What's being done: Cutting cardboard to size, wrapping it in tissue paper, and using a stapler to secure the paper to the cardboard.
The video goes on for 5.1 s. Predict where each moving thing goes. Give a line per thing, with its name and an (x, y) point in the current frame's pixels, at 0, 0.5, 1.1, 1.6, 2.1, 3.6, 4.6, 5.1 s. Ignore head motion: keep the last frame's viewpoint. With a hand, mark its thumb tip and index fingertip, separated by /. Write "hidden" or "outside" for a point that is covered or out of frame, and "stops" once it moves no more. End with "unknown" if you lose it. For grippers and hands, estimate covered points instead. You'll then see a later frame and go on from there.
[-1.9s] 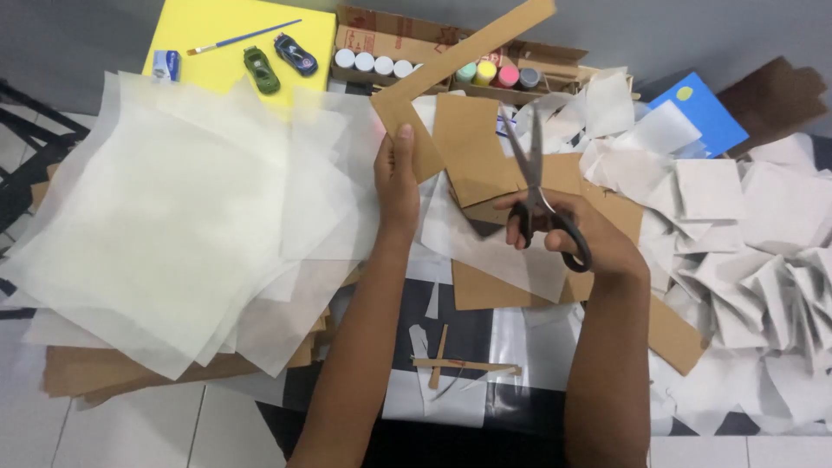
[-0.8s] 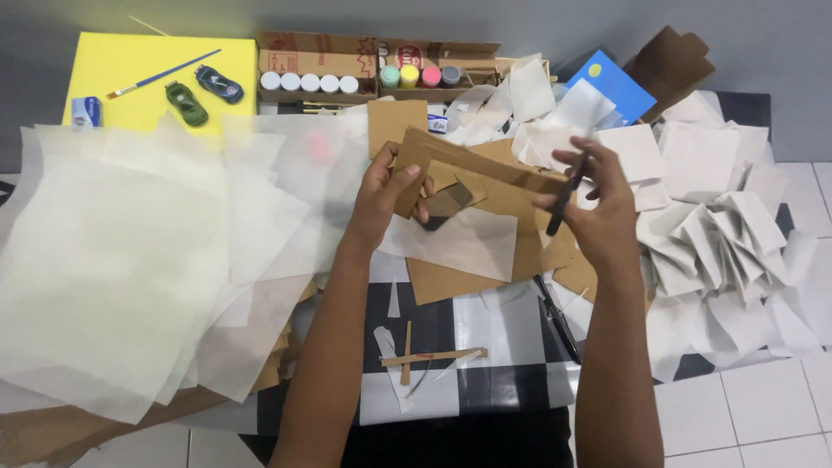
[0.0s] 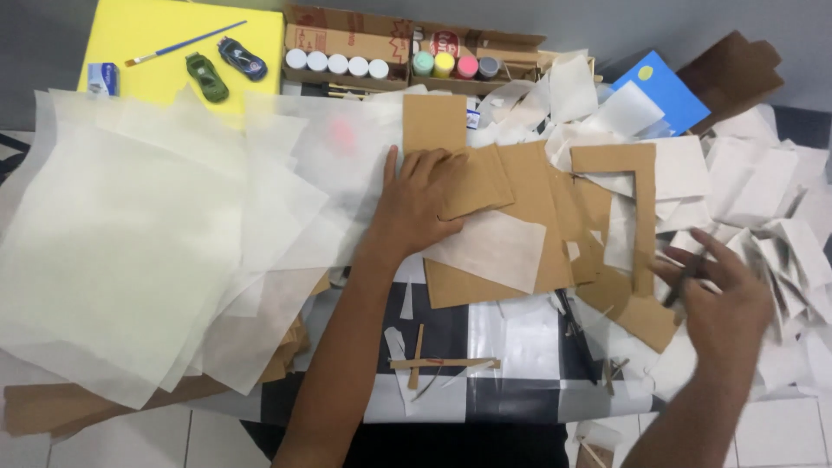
black-handled scissors: (689, 270) (584, 204) (578, 203) (604, 229) stops
plain cardboard square: (434, 122) (434, 122) (434, 122) (433, 118) (458, 142) (549, 164) (545, 161) (497, 185)
stack of cardboard squares with black print: (474, 183) (481, 183) (472, 161) (368, 135) (417, 155) (535, 161) (542, 154) (501, 192)
L-shaped white tissue paper sheet: (487, 250) (487, 250) (487, 250) (487, 250) (487, 250) (489, 249) (468, 231) (389, 159)
small cardboard scrap printed PCS/BOX: hidden hidden hidden (439, 173) hidden (435, 151) (441, 153) (409, 156)
left hand: (460, 221)/(463, 157) (494, 218)/(484, 163) (486, 185)/(474, 131) (323, 128)/(356, 101) (411, 141)/(435, 117) (494, 256)/(499, 225) (423, 220)/(411, 190) (396, 106)/(393, 97)
right hand: (663, 271)/(694, 230) (591, 235)/(601, 204) (566, 200)/(569, 182) (430, 151)/(468, 86) (463, 147)/(466, 138) (527, 199)/(566, 165) (515, 181)/(563, 159) (484, 215)/(510, 173)

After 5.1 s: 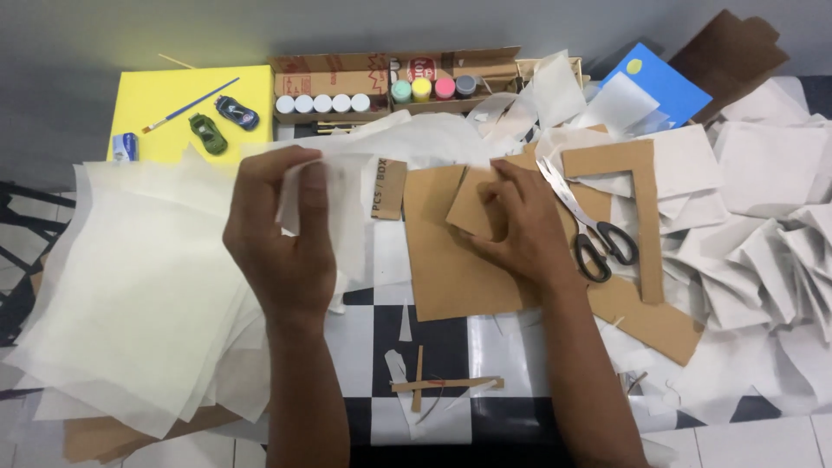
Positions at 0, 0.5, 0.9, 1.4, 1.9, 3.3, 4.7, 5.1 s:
plain cardboard square: (480, 203) (515, 178) (534, 159) (475, 193) (458, 199) (472, 183) (462, 197) (466, 233)
stack of cardboard squares with black print: (469, 214) (476, 210) (440, 221) stops
L-shaped white tissue paper sheet: (341, 202) (387, 159) (420, 159) (425, 162) (421, 171) (447, 131) (460, 138) (418, 182)
left hand: (311, 164)/(313, 154) (349, 155)/(330, 147) (394, 170)/(357, 147) (411, 171)/(379, 138) (401, 166)/(369, 137) (429, 177)/(437, 154) (457, 194)/(455, 177) (396, 176)/(395, 154)
right hand: (466, 235)/(484, 193) (480, 208)/(526, 177) (551, 172)/(573, 152) (507, 189)/(515, 166) (487, 205)/(493, 171) (501, 189)/(509, 192) (486, 204)/(492, 185) (481, 219)/(467, 201)

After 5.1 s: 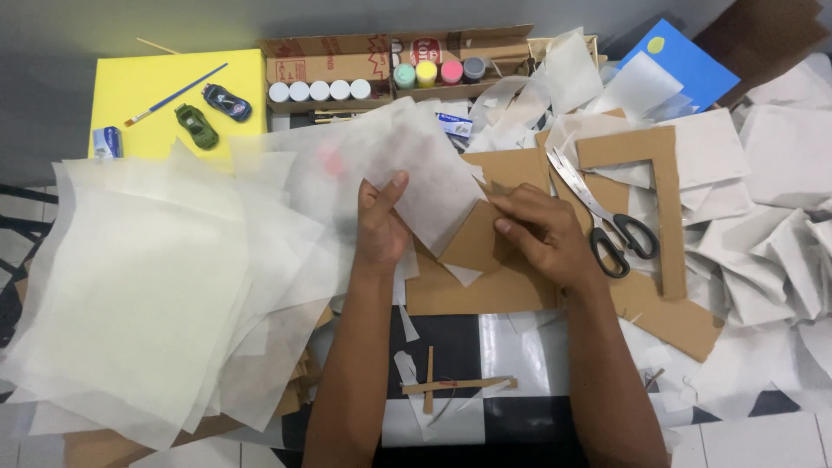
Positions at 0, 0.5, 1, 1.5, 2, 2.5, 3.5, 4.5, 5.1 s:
plain cardboard square: (484, 235) (528, 256) (561, 178) (604, 146) (488, 187) (477, 191) (469, 193) (451, 180) (453, 178)
L-shaped white tissue paper sheet: (426, 175) (458, 202) (453, 171) (429, 150) (436, 160) (438, 156) (451, 148) (510, 142) (510, 139)
left hand: (404, 170)/(401, 146) (428, 208)/(446, 176) (435, 193)/(440, 161) (387, 162)/(381, 148) (427, 176)/(440, 157) (430, 176)/(452, 160) (444, 181)/(462, 172) (435, 178)/(443, 152) (436, 175)/(446, 148)
right hand: (496, 216)/(481, 197) (536, 233)/(514, 214) (597, 171)/(596, 153) (630, 159)/(640, 157) (514, 190)/(542, 152) (511, 190)/(531, 159) (495, 194)/(512, 166) (503, 198)/(532, 177) (503, 194)/(532, 172)

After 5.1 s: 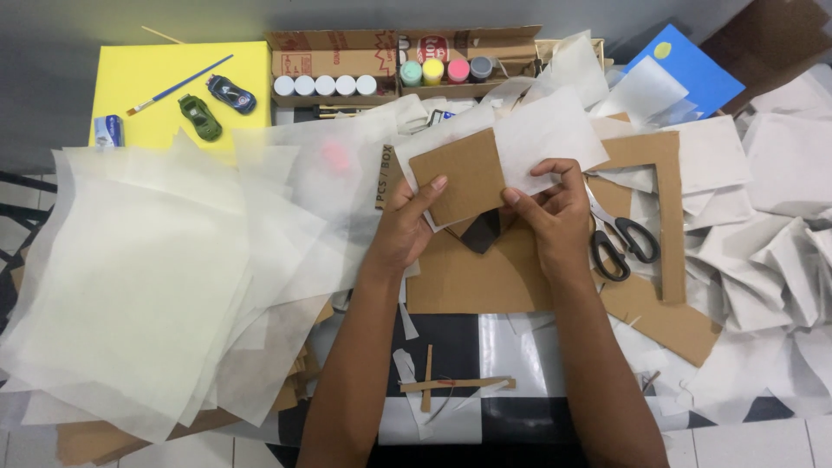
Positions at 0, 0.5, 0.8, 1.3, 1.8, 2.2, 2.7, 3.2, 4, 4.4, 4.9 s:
plain cardboard square: (458, 178) (458, 178) (461, 180) (454, 187) (449, 183) (450, 184) (452, 185) (456, 191) (450, 199) (594, 154) (450, 153)
L-shaped white tissue paper sheet: (516, 140) (515, 140) (518, 140) (503, 139) (496, 140) (499, 139) (500, 140) (499, 145) (434, 138) (411, 151) (414, 185)
left hand: (441, 174)/(451, 147) (443, 172)/(456, 149) (447, 175)/(457, 153) (448, 172)/(451, 155) (439, 162)/(441, 149) (442, 162)/(443, 148) (444, 167)/(452, 149) (445, 178)/(449, 152) (398, 166)/(404, 147) (391, 157)/(406, 145) (391, 150)/(442, 141)
right hand: (507, 195)/(536, 174) (509, 195)/(534, 174) (503, 193)/(523, 174) (498, 195)/(516, 176) (500, 191)/(516, 170) (502, 192)/(518, 169) (491, 199)/(511, 172) (485, 204)/(502, 177) (481, 213)/(493, 184) (607, 178)/(626, 141) (481, 165)/(495, 153)

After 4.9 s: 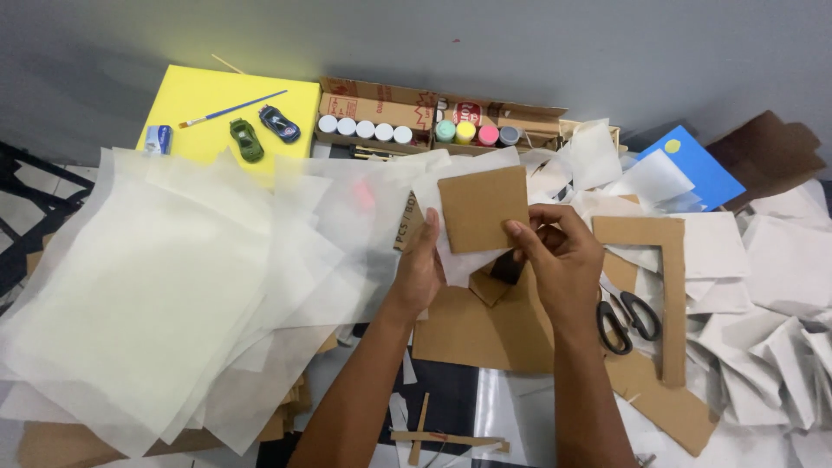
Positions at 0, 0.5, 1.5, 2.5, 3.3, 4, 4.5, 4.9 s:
plain cardboard square: (484, 209) (477, 217) (486, 216) (430, 188) (448, 199) (447, 197) (475, 208) (493, 219)
L-shaped white tissue paper sheet: (449, 234) (469, 266) (478, 265) (458, 244) (461, 275) (488, 254) (500, 270) (506, 286)
left hand: (434, 200)/(480, 198) (474, 226)/(488, 221) (488, 231)/(493, 215) (423, 196)/(424, 182) (439, 212)/(439, 194) (447, 206)/(442, 188) (475, 213)/(476, 199) (495, 228)/(498, 217)
right hand: (512, 225)/(526, 216) (504, 227)/(527, 202) (517, 239)/(543, 212) (584, 223)/(583, 209) (515, 245)/(550, 192) (593, 226)/(624, 199) (580, 224)/(594, 203) (527, 236)/(549, 208)

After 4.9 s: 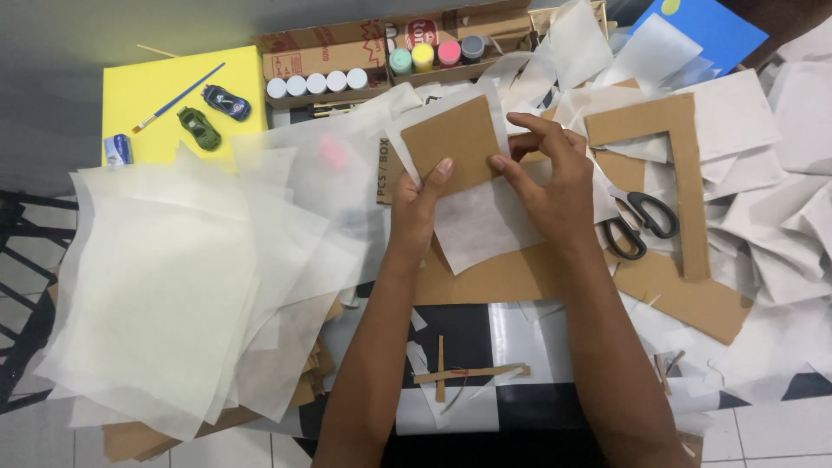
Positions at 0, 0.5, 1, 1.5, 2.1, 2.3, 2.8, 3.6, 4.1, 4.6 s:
plain cardboard square: (451, 146) (454, 148) (455, 155) (451, 157) (451, 158) (451, 157) (451, 159) (482, 185) stops
L-shaped white tissue paper sheet: (481, 214) (482, 217) (482, 223) (479, 225) (478, 226) (478, 226) (478, 227) (486, 245) (493, 255) (490, 254)
left hand: (453, 155)/(458, 142) (454, 156)/(459, 146) (455, 164)/(454, 152) (449, 157)/(453, 150) (449, 158)/(452, 150) (447, 157)/(453, 148) (449, 159)/(454, 149) (476, 185)/(481, 181) (485, 192)/(491, 191) (482, 187)/(487, 184)
right hand: (494, 155)/(510, 117) (495, 158)/(509, 121) (496, 168)/(506, 137) (488, 171)/(500, 144) (488, 172)/(499, 147) (485, 171)/(496, 148) (485, 174)/(494, 150) (501, 163)/(506, 141) (505, 159)/(508, 151) (499, 164)/(502, 158)

